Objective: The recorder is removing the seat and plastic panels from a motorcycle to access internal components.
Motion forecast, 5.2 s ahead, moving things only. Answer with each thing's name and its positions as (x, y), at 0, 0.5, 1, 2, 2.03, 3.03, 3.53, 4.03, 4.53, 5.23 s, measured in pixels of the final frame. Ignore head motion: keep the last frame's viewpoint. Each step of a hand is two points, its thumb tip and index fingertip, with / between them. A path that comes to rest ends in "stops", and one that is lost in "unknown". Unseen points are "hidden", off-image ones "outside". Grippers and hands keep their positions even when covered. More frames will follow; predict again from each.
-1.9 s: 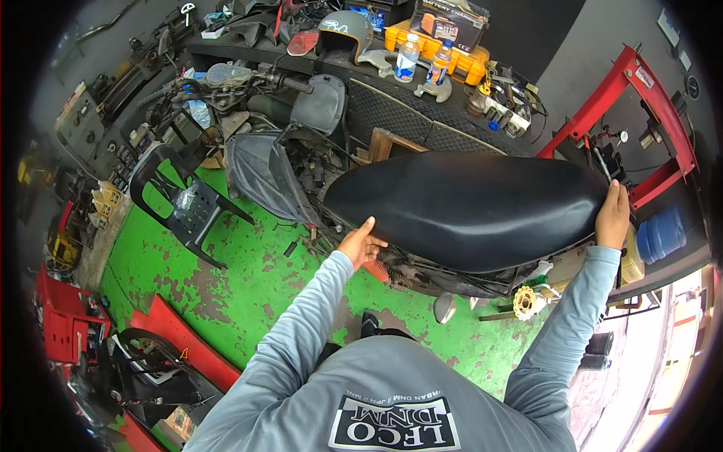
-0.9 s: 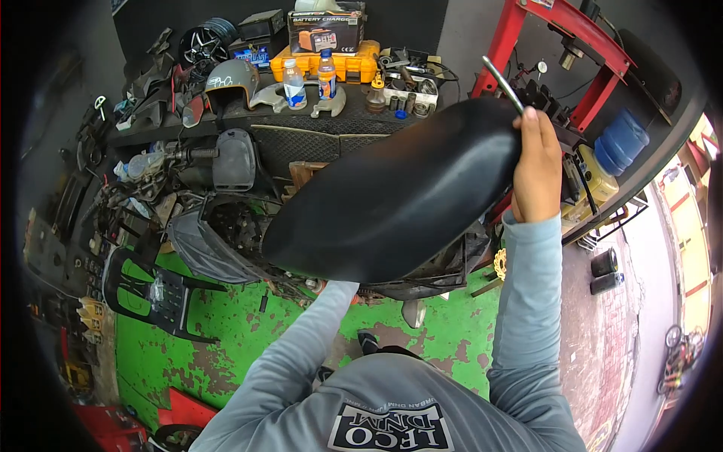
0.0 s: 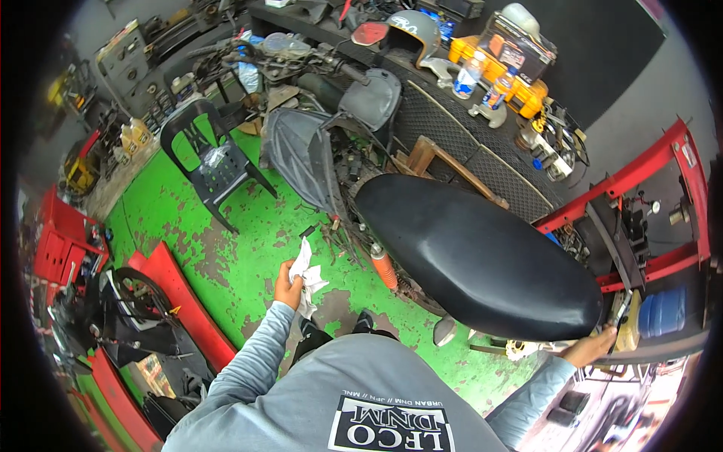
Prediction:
black motorcycle seat: (477, 255) (455, 258) (455, 258) hidden hidden hidden hidden hidden hidden hidden
slim metal socket tool: (621, 310) (376, 223) (250, 282) (178, 325) (179, 328) hidden hidden hidden hidden hidden
white rag: (306, 276) (260, 329) (233, 387) (284, 414) (284, 415) (207, 376) (194, 364) (180, 355) (172, 351) (172, 351)
long dark-handled screwdriver: hidden hidden hidden (183, 355) (183, 355) (183, 355) (181, 353) (152, 352) (103, 392) (167, 417)
left hand: (298, 278)/(295, 267) (247, 325)/(248, 321) (221, 384)/(222, 381) (283, 424)/(284, 426) (284, 425)/(284, 426) (207, 383)/(211, 383) (187, 366)/(199, 367) (175, 349)/(186, 358) (146, 386)/(148, 384) (189, 414)/(185, 412)
right hand: (615, 328)/(613, 324) (404, 230)/(405, 228) (259, 275)/(265, 283) (173, 323)/(181, 323) (175, 326)/(183, 327) (185, 337)/(190, 339) (181, 356)/(180, 347) (158, 350)/(156, 346) (95, 385)/(101, 390) (164, 426)/(161, 427)

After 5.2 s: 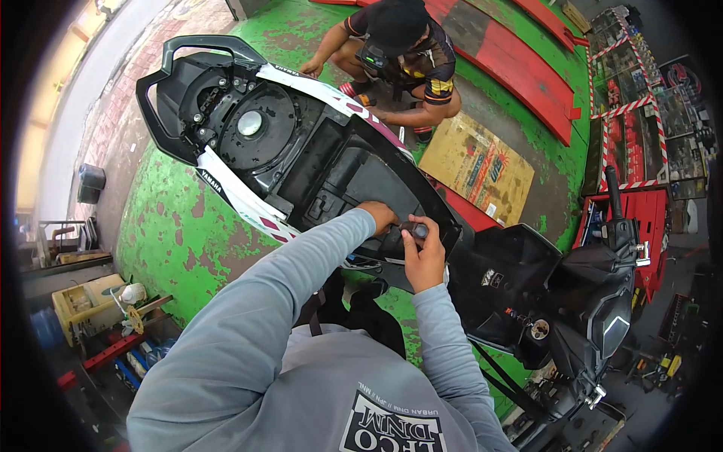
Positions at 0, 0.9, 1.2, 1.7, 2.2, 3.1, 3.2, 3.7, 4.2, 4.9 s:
long dark-handled screwdriver: (413, 229) (414, 217) (411, 215) (395, 226) (401, 217) (400, 221) (400, 221) (399, 223) (404, 225) (428, 216)
left hand: (385, 231)/(396, 224) (385, 228)/(392, 225) (388, 227)/(393, 224) (390, 230)/(389, 225) (394, 230)/(393, 222) (391, 231)/(392, 226) (390, 230)/(392, 226) (388, 230)/(394, 225) (392, 234)/(392, 223) (389, 210)/(386, 209)
right hand: (407, 233)/(417, 220) (408, 219)/(423, 212) (407, 218)/(420, 210) (399, 230)/(411, 225) (403, 209)/(417, 207) (400, 218)/(417, 207) (396, 217)/(410, 204) (400, 227)/(411, 204) (406, 228)/(418, 214) (446, 234)/(453, 215)

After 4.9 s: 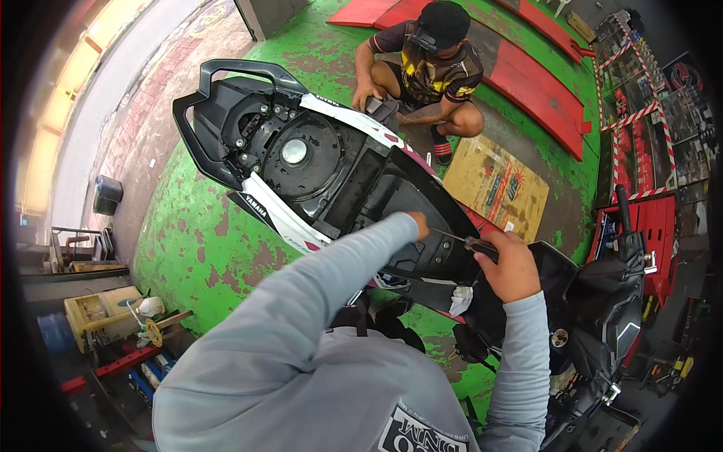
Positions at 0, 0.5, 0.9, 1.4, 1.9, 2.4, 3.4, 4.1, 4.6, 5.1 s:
long dark-handled screwdriver: (469, 242) (426, 223) (386, 217) (381, 215) (380, 210) hidden hidden hidden hidden hidden
left hand: (423, 234)/(420, 233) (360, 219)/(357, 224) (367, 215)/(374, 207) (374, 220)/(376, 214) (372, 218)/(373, 215) (368, 223)/(370, 212) (372, 222)/(376, 205) (377, 219)/(377, 202) (377, 219)/(376, 203) (378, 211)/(376, 192)
right hand: (483, 258)/(489, 240) (444, 233)/(441, 215) (394, 221)/(398, 216) (390, 218)/(393, 216) (390, 218)/(390, 215) (371, 213)/(381, 210) (368, 219)/(376, 201) (375, 220)/(381, 197) (370, 208)/(384, 191) (373, 209)/(385, 183)

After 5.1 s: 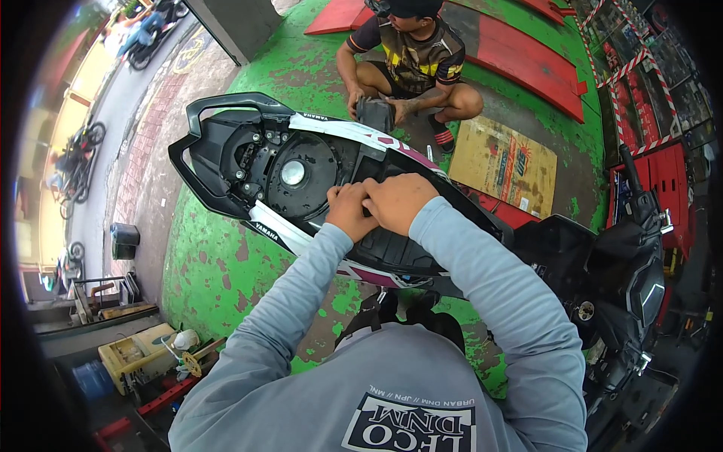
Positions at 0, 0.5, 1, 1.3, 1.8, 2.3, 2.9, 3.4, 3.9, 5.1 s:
long dark-handled screwdriver: hidden (371, 211) (368, 217) (361, 218) (345, 197) (444, 283) (415, 284) (417, 311) (459, 314) (530, 325)
black plastic battery cover: hidden hidden hidden hidden (390, 245) (390, 245) (390, 245) (390, 245) (390, 245) (409, 242)
left hand: (379, 217)/(374, 199) (380, 223)/(372, 205) (381, 219)/(371, 205) (388, 221)/(364, 219) (308, 187)/(342, 192) (428, 257)/(451, 256) (386, 273)/(408, 277) (400, 305)/(410, 304) (473, 322)/(465, 307) (403, 246)/(415, 217)
right hand: (372, 219)/(378, 191) (373, 215)/(371, 188) (375, 226)/(378, 219) (376, 225)/(375, 224) (417, 216)/(421, 210) (457, 254)/(448, 253) (472, 288)/(469, 287) (470, 278)/(471, 274) (504, 287)/(499, 282) (526, 318)/(524, 318)

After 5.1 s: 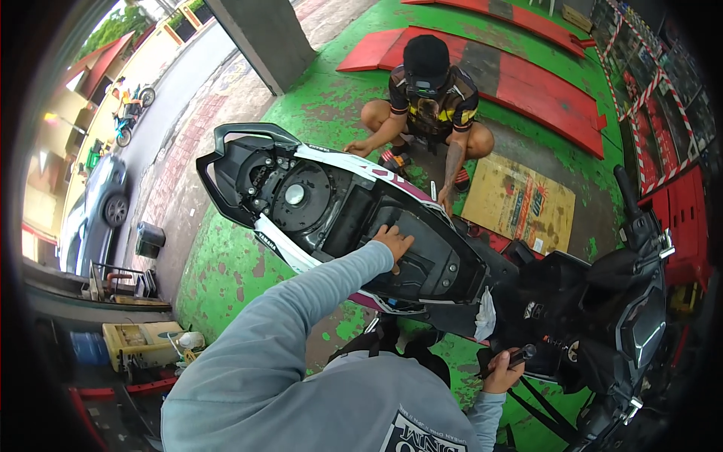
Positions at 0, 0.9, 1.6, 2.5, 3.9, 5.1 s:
long dark-handled screwdriver: (512, 359) (504, 348) (453, 298) (426, 294) (407, 274) (401, 288)
black plastic battery cover: (400, 268) (422, 242) (414, 237) stops
left hand: (394, 271)/(409, 245) (418, 233)/(435, 220) (403, 283)/(414, 279) (408, 295)/(417, 298) (404, 297)/(409, 295) (422, 284)/(422, 279)
right hand: (507, 351)/(507, 352) (487, 346)/(495, 341) (446, 305)/(465, 291) (424, 302)/(436, 287) (399, 279)/(412, 271) (407, 296)/(411, 271)

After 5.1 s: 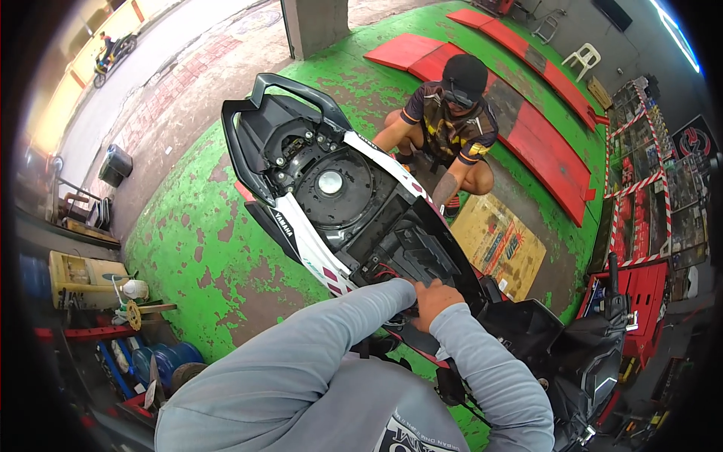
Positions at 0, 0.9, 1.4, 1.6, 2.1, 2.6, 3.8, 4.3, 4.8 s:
long dark-handled screwdriver: (413, 307) (416, 302) hidden hidden hidden hidden (467, 311) (482, 342) (504, 343)
left hand: (411, 301)/(410, 295) (418, 297)/(417, 292) (407, 303)/(407, 298) (404, 304)/(405, 299) (401, 305)/(402, 301) (398, 308)/(400, 305) stops
right hand: (418, 316)/(426, 292) (422, 321)/(428, 298) (419, 317)/(420, 296) (420, 312)/(421, 291) (422, 317)/(426, 298) (423, 317)/(429, 298) (471, 322)/(475, 308) (489, 360)/(497, 349) (497, 369)/(500, 359)

